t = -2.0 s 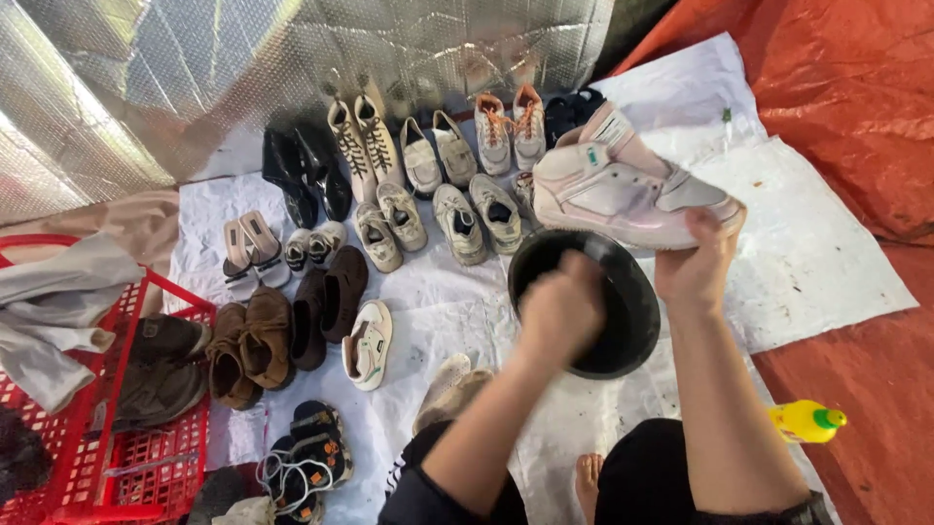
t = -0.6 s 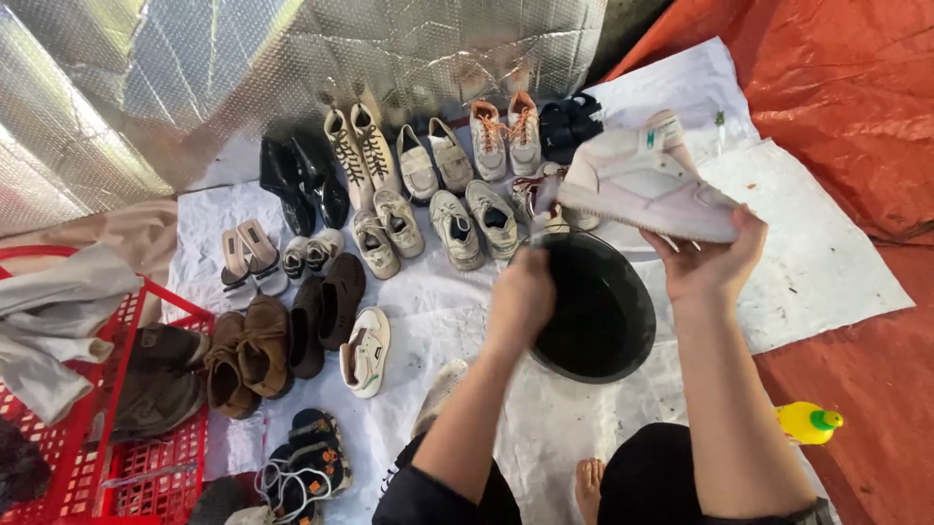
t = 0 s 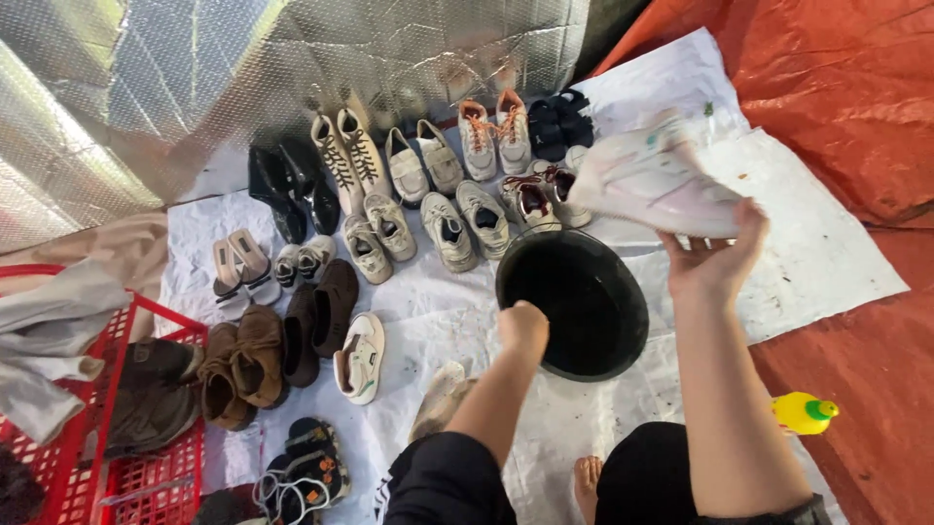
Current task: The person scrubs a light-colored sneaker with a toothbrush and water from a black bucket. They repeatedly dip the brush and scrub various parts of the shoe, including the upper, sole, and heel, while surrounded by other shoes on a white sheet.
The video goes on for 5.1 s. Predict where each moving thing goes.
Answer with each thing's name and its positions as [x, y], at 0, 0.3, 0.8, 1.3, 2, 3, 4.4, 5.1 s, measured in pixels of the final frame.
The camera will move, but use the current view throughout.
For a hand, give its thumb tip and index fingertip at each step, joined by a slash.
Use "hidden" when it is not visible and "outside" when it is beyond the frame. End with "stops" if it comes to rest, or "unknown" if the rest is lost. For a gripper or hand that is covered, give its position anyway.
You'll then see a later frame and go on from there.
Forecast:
white and pink high-top sneaker: [654, 187] [635, 202] [667, 205] [653, 206] [619, 221] [614, 250] [642, 182] [671, 170]
toothbrush: [533, 231] [536, 236] [539, 246] [547, 238] [548, 268] [531, 250] [589, 256] [566, 275]
left hand: [533, 324]/[528, 315] [551, 338]/[546, 339] [528, 264]/[542, 297] [529, 262]/[520, 267] [524, 280]/[509, 282] [548, 279]/[552, 256] [558, 277]/[547, 288] [540, 284]/[514, 293]
right hand: [751, 204]/[734, 196] [732, 200]/[722, 200] [772, 231]/[744, 222] [763, 221]/[732, 209] [729, 198]/[711, 207] [701, 202]/[678, 218] [640, 201]/[680, 170] [638, 201]/[681, 182]

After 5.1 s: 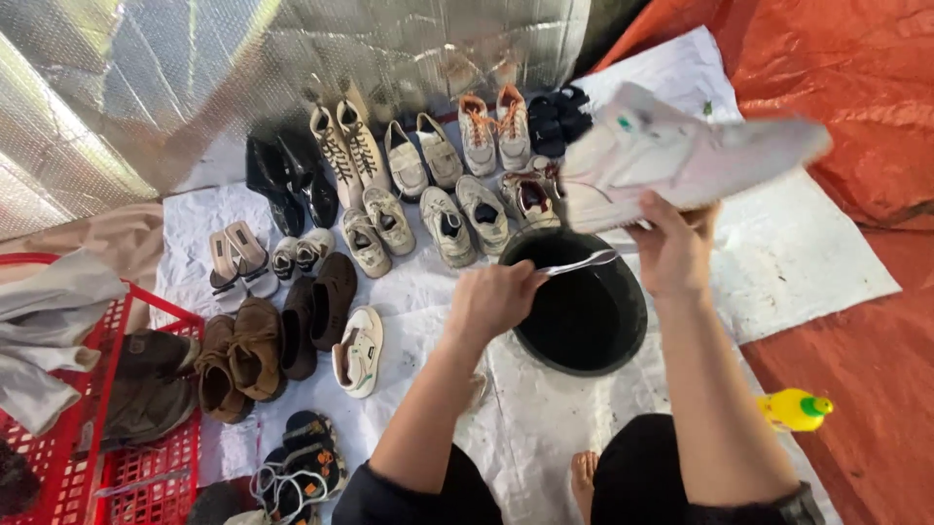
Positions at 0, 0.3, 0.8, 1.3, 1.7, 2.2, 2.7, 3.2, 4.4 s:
white and pink high-top sneaker: [679, 160] [700, 163] [681, 166] [669, 180] [655, 173] [689, 168] [668, 189] [664, 196] [608, 214]
toothbrush: [572, 265] [567, 248] [561, 247] [577, 246] [585, 257] [518, 215] [531, 228] [546, 243] [546, 260]
left hand: [546, 274]/[519, 283] [538, 257]/[519, 275] [533, 258]/[516, 267] [544, 258]/[524, 266] [555, 264]/[534, 273] [504, 251]/[491, 260] [564, 333]/[558, 339] [537, 266]/[518, 288] [541, 269]/[516, 279]
right hand: [646, 191]/[689, 173] [672, 187]/[712, 169] [657, 189]/[684, 159] [656, 198]/[678, 170] [646, 188]/[645, 172] [703, 187]/[686, 157] [701, 194]/[675, 175] [694, 175]/[691, 191] [629, 190]/[630, 216]

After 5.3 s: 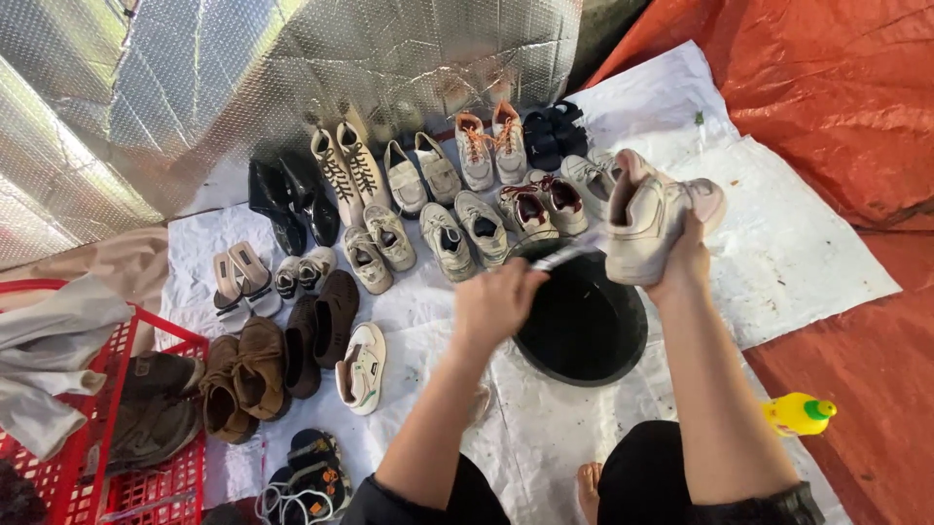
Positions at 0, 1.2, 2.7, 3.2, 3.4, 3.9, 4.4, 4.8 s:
white and pink high-top sneaker: [654, 216] [644, 217] [706, 216] [695, 204] [647, 215] [677, 196] [688, 196] [690, 196]
toothbrush: [558, 257] [565, 275] [543, 306] [599, 280] [589, 255] [591, 278] [559, 256] [626, 285]
left hand: [544, 273]/[522, 283] [545, 283]/[522, 281] [527, 315]/[520, 322] [586, 316]/[586, 331] [589, 296]/[589, 319] [591, 314]/[594, 342] [569, 296]/[587, 313] [624, 324]/[626, 357]
right hand: [685, 201]/[675, 228] [680, 184]/[667, 200] [760, 170]/[690, 169] [754, 170]/[698, 152] [709, 168]/[668, 142] [704, 203]/[655, 175] [729, 212]/[700, 189] [729, 212]/[715, 190]

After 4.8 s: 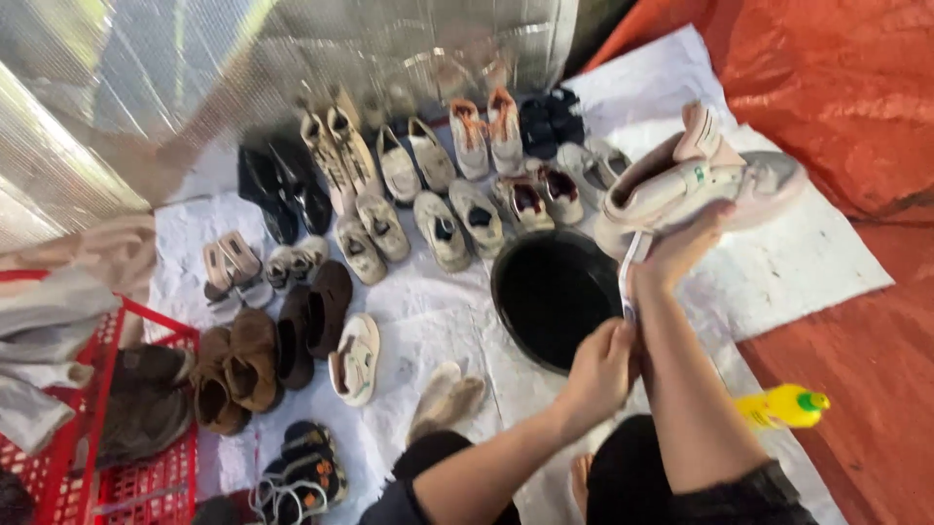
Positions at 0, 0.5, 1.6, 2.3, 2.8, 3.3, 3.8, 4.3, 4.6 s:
white and pink high-top sneaker: [693, 190] [670, 196] [570, 235] [548, 242] [559, 257] [559, 252] [571, 255] [584, 266] [556, 254]
toothbrush: [628, 280] [574, 265] [466, 195] [446, 202] [468, 206] [460, 203] [468, 195] [502, 205] [464, 197]
left hand: [625, 320]/[626, 353] [594, 300]/[615, 326] [498, 240]/[515, 221] [499, 242]/[479, 204] [539, 277]/[494, 213] [524, 267]/[483, 217] [539, 287]/[502, 212] [575, 313]/[538, 216] [528, 268]/[485, 219]
right hand: [734, 207]/[719, 184] [716, 186]/[704, 194] [660, 192]/[599, 206] [650, 211]/[628, 217] [622, 231]/[620, 231] [644, 225]/[625, 234] [641, 230]/[621, 230] [628, 253]/[622, 264] [637, 240]/[609, 240]

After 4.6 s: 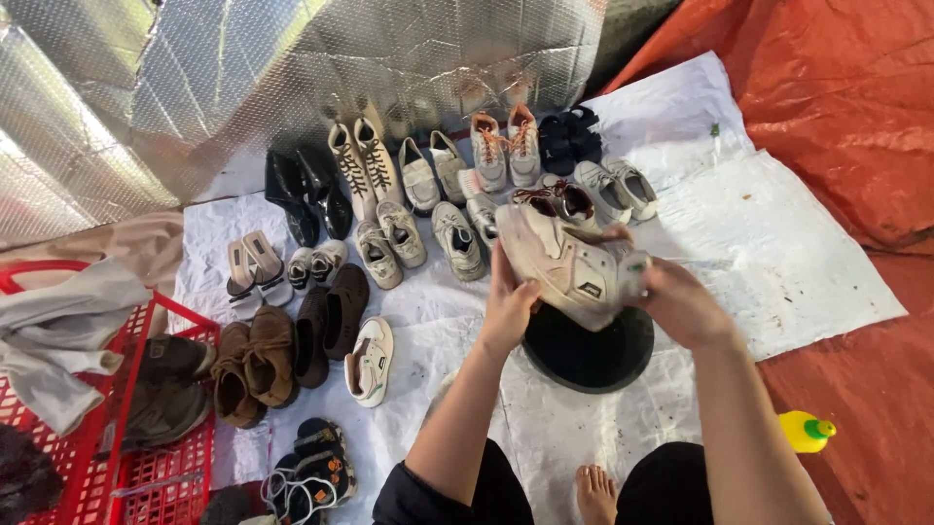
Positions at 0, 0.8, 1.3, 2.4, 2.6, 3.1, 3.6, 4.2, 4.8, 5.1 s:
white and pink high-top sneaker: [569, 267] [645, 232] [644, 229] [644, 243] [626, 238] [617, 243] [598, 251] [589, 260] [595, 247] [614, 247]
toothbrush: [483, 209] [579, 332] [556, 303] [619, 312] [584, 274] [588, 289] [569, 279] [548, 267] [557, 265] [567, 244]
left hand: [542, 279]/[501, 230] [555, 340]/[555, 341] [531, 309]/[530, 308] [584, 311]/[571, 311] [564, 293]/[555, 293] [567, 304]/[557, 305] [553, 296]/[548, 296] [545, 285]/[534, 287] [560, 291]/[548, 296] [556, 280]/[544, 283]
right hand: [649, 257]/[621, 256] [701, 216]/[692, 228] [701, 223]/[693, 227] [693, 232]/[681, 256] [681, 228]/[670, 253] [671, 230]/[659, 263] [646, 226]/[641, 261] [635, 229]/[641, 266] [638, 230]/[655, 254] [669, 227]/[669, 262]

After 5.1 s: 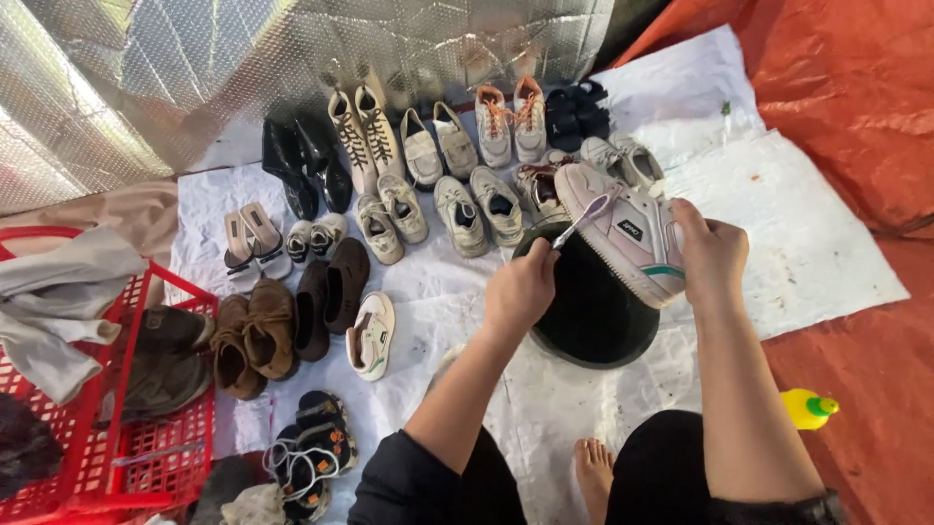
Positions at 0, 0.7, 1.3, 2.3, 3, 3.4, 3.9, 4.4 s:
white and pink high-top sneaker: [622, 230] [638, 244] [639, 241] [656, 253] [618, 239] [592, 272] [611, 288] [628, 272]
toothbrush: [575, 226] [578, 252] [587, 245] hidden [551, 274] [528, 235] [566, 217] [551, 223]
left hand: [562, 263]/[549, 266] [567, 283]/[555, 283] [572, 280]/[561, 284] [555, 325]/[552, 334] [543, 260]/[563, 270] [548, 268]/[559, 270] [564, 266]/[552, 288] [543, 252]/[554, 241]
right hand: [679, 211]/[677, 247] [689, 214]/[692, 243] [689, 217]/[690, 247] [697, 232]/[707, 232] [672, 235]/[680, 227] [640, 267]/[659, 248] [722, 247]/[710, 252] [617, 271]/[641, 239]

